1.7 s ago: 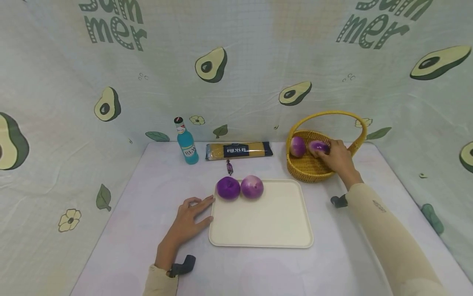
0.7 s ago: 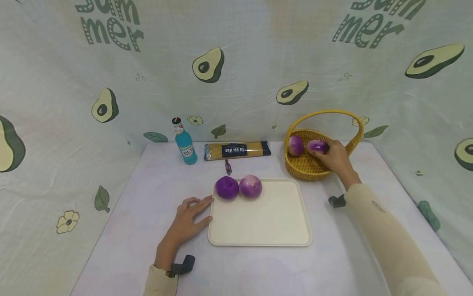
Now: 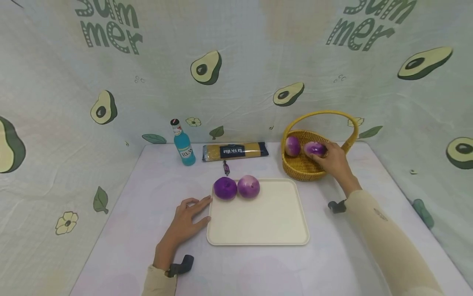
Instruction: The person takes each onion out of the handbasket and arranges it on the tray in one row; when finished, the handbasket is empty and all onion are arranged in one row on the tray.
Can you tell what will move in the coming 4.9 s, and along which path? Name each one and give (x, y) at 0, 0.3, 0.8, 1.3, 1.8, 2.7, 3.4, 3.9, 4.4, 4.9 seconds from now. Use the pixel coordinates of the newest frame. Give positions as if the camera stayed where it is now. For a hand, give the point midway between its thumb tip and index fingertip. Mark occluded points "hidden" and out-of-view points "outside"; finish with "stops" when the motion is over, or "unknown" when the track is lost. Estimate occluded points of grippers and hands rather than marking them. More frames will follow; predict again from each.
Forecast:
pale purple and white onion: (315, 150) (315, 150) (315, 151) (315, 152) (313, 152) (311, 156) (306, 159) (303, 162) (299, 166) (293, 170)
right hand: (321, 150) (322, 150) (322, 151) (323, 153) (321, 153) (319, 157) (314, 161) (310, 165) (305, 169) (300, 173)

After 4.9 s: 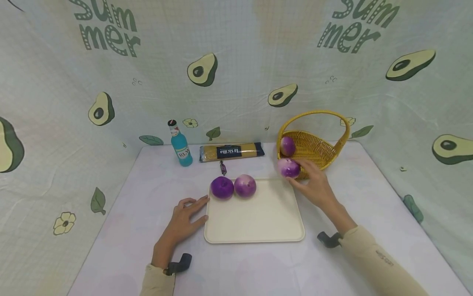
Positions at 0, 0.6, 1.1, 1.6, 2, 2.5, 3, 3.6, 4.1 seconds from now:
pale purple and white onion: (288, 169) (284, 171) (279, 173) (275, 176) (273, 179) (269, 182) (266, 184) stops
right hand: (294, 172) (290, 174) (286, 177) (282, 180) (279, 183) (275, 186) (271, 187) (269, 187) (273, 184)

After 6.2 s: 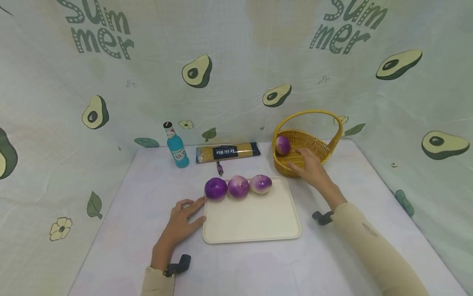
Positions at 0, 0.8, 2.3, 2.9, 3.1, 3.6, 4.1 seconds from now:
right hand: (295, 157) (297, 151) (291, 146) (289, 144) stops

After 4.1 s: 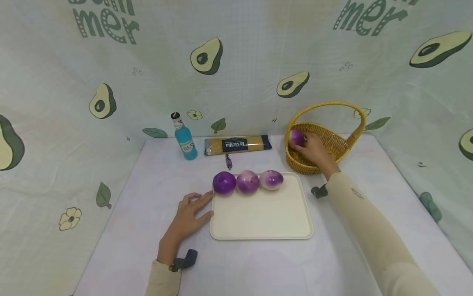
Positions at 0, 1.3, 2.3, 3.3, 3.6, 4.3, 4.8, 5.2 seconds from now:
bright purple onion: (297, 138) (297, 141) (305, 143) (312, 145) (313, 146) (315, 149) (312, 153) (310, 157)
right hand: (301, 138) (303, 138) (310, 141) (317, 144) (318, 145) (320, 149) (319, 154) (316, 159)

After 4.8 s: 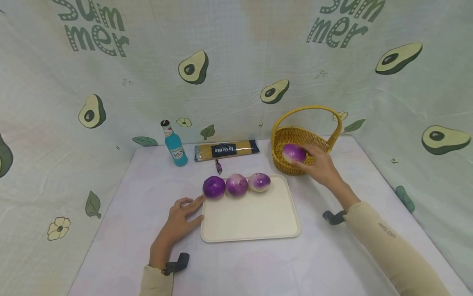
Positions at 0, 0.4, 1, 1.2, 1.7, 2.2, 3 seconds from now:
bright purple onion: (294, 154) (292, 157) (288, 163) (287, 164) (286, 167) (285, 171) (282, 175)
right hand: (300, 154) (298, 159) (293, 166) (292, 167) (291, 170) (290, 173) (288, 176)

